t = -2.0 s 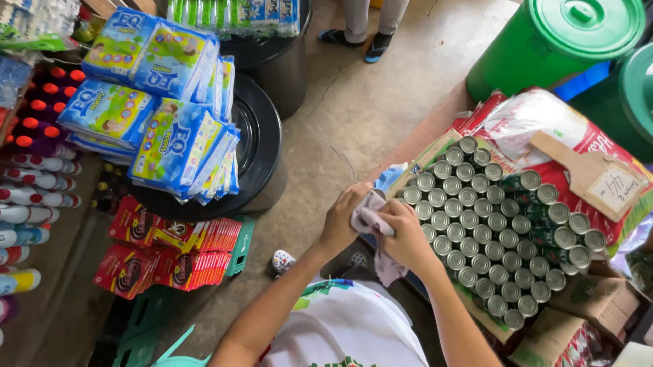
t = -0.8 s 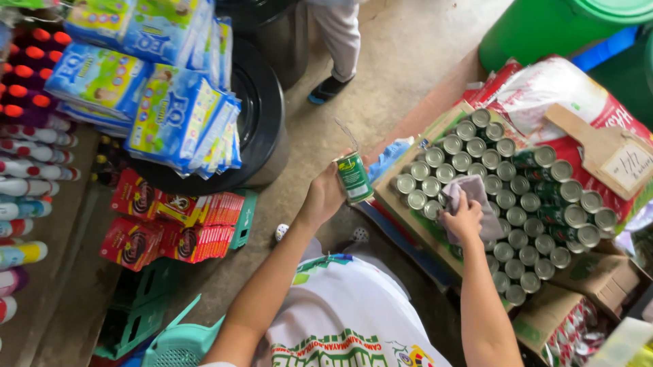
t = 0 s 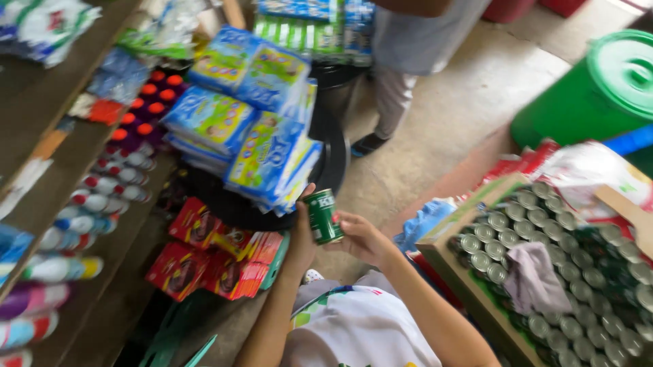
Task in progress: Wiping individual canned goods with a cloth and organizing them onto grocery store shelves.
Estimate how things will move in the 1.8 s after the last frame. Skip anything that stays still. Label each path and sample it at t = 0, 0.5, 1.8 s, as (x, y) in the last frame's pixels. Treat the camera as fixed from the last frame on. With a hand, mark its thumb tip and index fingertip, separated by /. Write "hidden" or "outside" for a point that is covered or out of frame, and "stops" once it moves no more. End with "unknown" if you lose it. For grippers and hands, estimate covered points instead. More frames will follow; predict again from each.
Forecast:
green-labeled tin can: (322, 216) (255, 174) outside
left hand: (298, 202)/(313, 187) (256, 185)/(254, 171) outside
right hand: (344, 223)/(325, 217) (277, 193)/(272, 169) outside

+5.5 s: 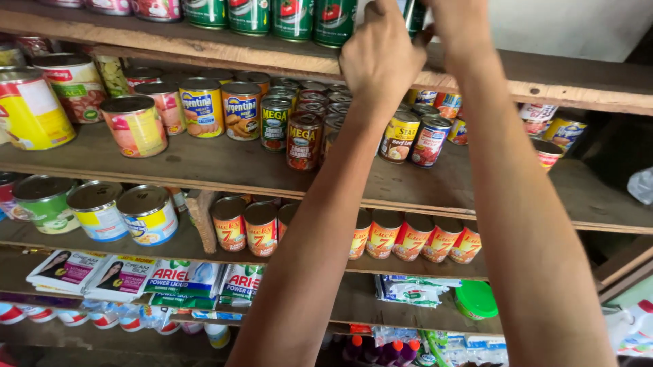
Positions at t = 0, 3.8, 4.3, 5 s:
right hand: outside/(418, 5) outside outside outside

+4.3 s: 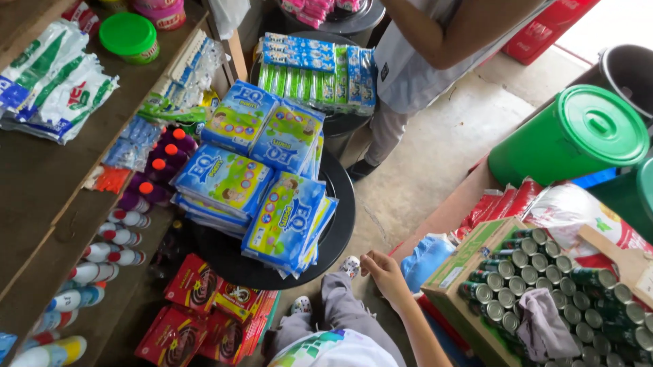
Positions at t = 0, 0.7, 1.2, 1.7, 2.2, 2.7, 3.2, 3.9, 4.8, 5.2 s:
light purple cloth: (546, 324) (546, 324) (546, 324) (511, 273) (541, 314) (559, 305) (528, 287) (533, 301) (566, 315) (556, 306)
green-labeled tin can: (597, 278) (597, 278) (597, 278) (597, 278) (548, 233) hidden hidden (536, 289) (550, 306) (578, 312)
right hand: (363, 257)/(361, 268) (397, 260)/(396, 262) (496, 290)/(503, 284) (506, 286)/(511, 277) (537, 330)/(533, 320) (595, 325)/(585, 310) (485, 300)/(527, 278) (508, 311)/(521, 282) (548, 303)/(555, 289) (551, 299)/(540, 289)

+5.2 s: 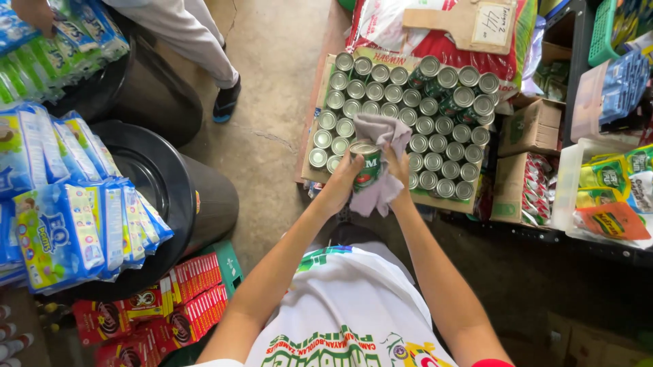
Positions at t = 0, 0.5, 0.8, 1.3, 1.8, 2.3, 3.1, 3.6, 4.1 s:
light purple cloth: (384, 158) (392, 154) (364, 187) (364, 179) (334, 176) (320, 190) (315, 193) (318, 178) (320, 195)
green-labeled tin can: (365, 166) (369, 176) (354, 174) (340, 202) (326, 220) (314, 230) (307, 235) (320, 227) hidden
left hand: (361, 155)/(365, 138) (358, 151)/(376, 153) (342, 160)/(356, 160) (346, 187)/(347, 180) (313, 187)/(328, 172) (297, 200)/(317, 186) (312, 206)/(321, 200) (311, 193)/(323, 179) (308, 178)/(321, 170)
right hand: (387, 151)/(378, 146) (398, 154)/(387, 161) (347, 196)/(378, 155) (360, 187)/(365, 170) (326, 192)/(332, 160) (317, 177)/(318, 187) (312, 190)/(315, 179) (326, 184)/(322, 157) (322, 216)/(319, 190)

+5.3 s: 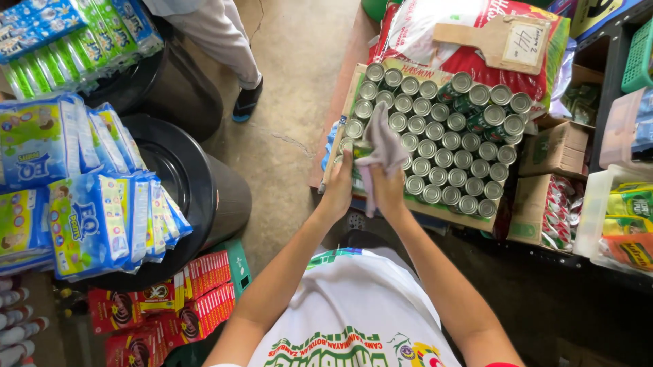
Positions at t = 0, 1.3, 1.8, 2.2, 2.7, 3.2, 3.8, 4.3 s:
light purple cloth: (382, 151) (360, 163) (384, 152) (434, 156) (432, 172) (448, 190) stops
green-labeled tin can: (360, 166) (357, 198) (373, 195) (365, 192) (365, 187) (313, 207) (228, 300) (151, 366)
left hand: (344, 151)/(364, 149) (336, 167)/(363, 161) (357, 170)/(378, 172) (357, 178)/(373, 173) (380, 204)/(363, 169) (297, 209)/(293, 190) (214, 307)/(204, 286) outside/(137, 365)
right hand: (375, 160)/(377, 142) (358, 173)/(359, 154) (378, 155)/(380, 152) (416, 155)/(427, 145) (396, 169)/(397, 148) (340, 212)/(328, 199) (249, 317)/(236, 285) outside/(156, 345)

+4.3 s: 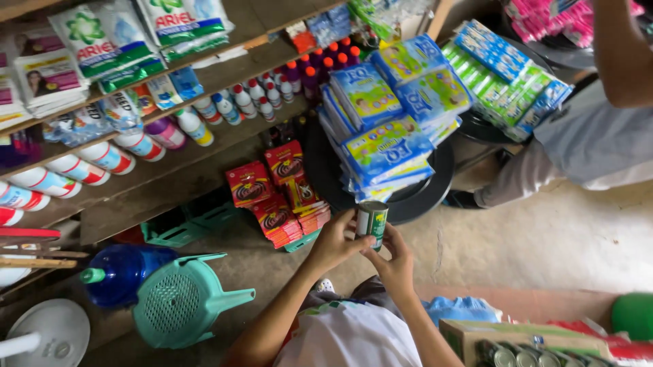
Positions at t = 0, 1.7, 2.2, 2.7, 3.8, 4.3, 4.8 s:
right hand: (363, 249)/(379, 221) (346, 179)/(349, 163) (339, 181)/(337, 171) (377, 160)/(372, 158) (431, 187)/(425, 187) (507, 305)/(505, 307) outside

